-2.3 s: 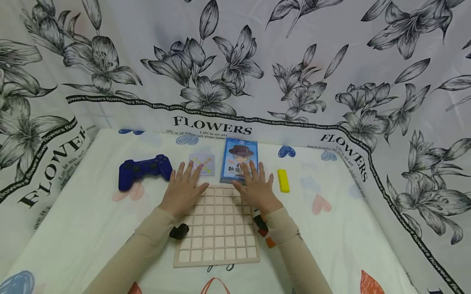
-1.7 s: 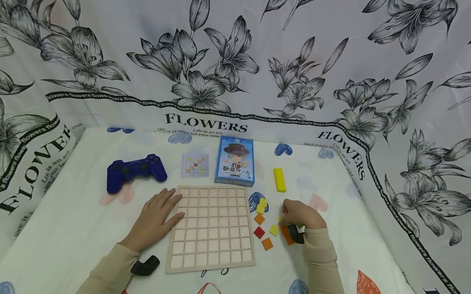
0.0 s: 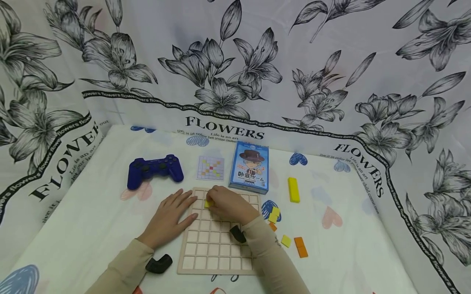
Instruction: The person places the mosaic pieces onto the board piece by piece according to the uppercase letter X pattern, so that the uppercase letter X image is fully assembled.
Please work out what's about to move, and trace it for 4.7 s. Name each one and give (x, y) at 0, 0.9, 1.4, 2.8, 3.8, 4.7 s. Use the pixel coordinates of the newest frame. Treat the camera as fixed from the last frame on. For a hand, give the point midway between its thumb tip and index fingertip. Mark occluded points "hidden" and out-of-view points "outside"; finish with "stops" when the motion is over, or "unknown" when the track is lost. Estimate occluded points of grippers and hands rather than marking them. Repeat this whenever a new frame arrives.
orange square mosaic tile: (302, 252) (302, 252) (302, 252) (288, 229) (246, 207) (246, 207)
right hand: (203, 205) (202, 204) (277, 223) (284, 235) (241, 211) (264, 210)

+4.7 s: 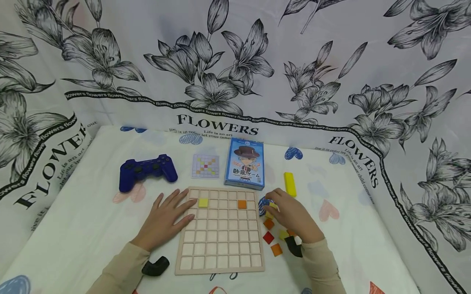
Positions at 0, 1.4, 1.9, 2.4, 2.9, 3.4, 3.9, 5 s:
orange square mosaic tile: (291, 233) (291, 230) (264, 211) (222, 212) (212, 213) stops
right hand: (260, 207) (286, 234) (260, 219) (218, 217) (205, 217) (205, 217) (241, 213) (270, 209)

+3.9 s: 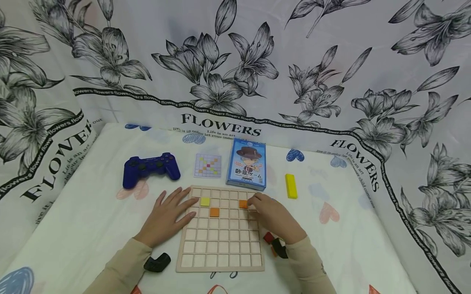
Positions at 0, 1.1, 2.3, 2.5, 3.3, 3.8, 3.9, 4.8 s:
yellow square mosaic tile: hidden (274, 205) (234, 213) stops
right hand: (243, 212) (271, 210) (229, 215) (229, 215) (259, 221) (270, 240) (267, 240) (257, 235)

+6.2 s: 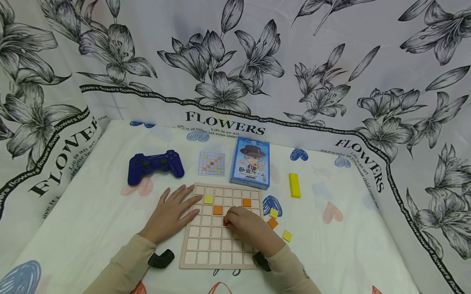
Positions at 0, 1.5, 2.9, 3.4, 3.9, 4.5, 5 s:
yellow square mosaic tile: (274, 213) (274, 213) (219, 231) stops
right hand: (220, 226) (270, 218) (215, 233) (211, 234) (214, 234) (271, 229) (282, 239)

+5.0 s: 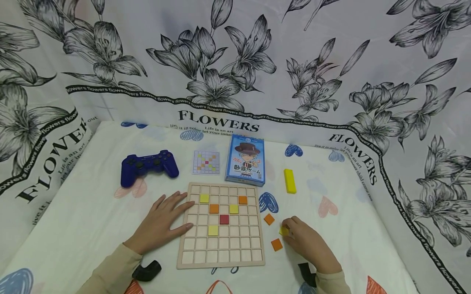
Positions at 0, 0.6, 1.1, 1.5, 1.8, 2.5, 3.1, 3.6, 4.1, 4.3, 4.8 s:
yellow square mosaic tile: (284, 231) (279, 221) (253, 222) (237, 230) stops
orange square mosaic tile: (277, 244) (277, 244) (277, 244) hidden hidden hidden (276, 244) (276, 244) (264, 233) (248, 233) (208, 243)
right hand: (278, 236) (276, 229) (250, 231) (232, 237) (229, 237) (230, 236) (269, 244) (269, 250) (258, 240) (242, 240) (205, 250)

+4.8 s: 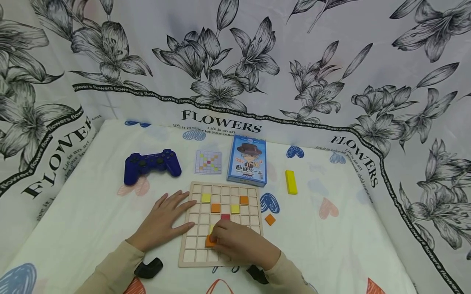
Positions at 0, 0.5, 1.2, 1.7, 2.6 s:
right hand: (207, 248) (196, 248) (198, 244) (249, 224) (265, 222)

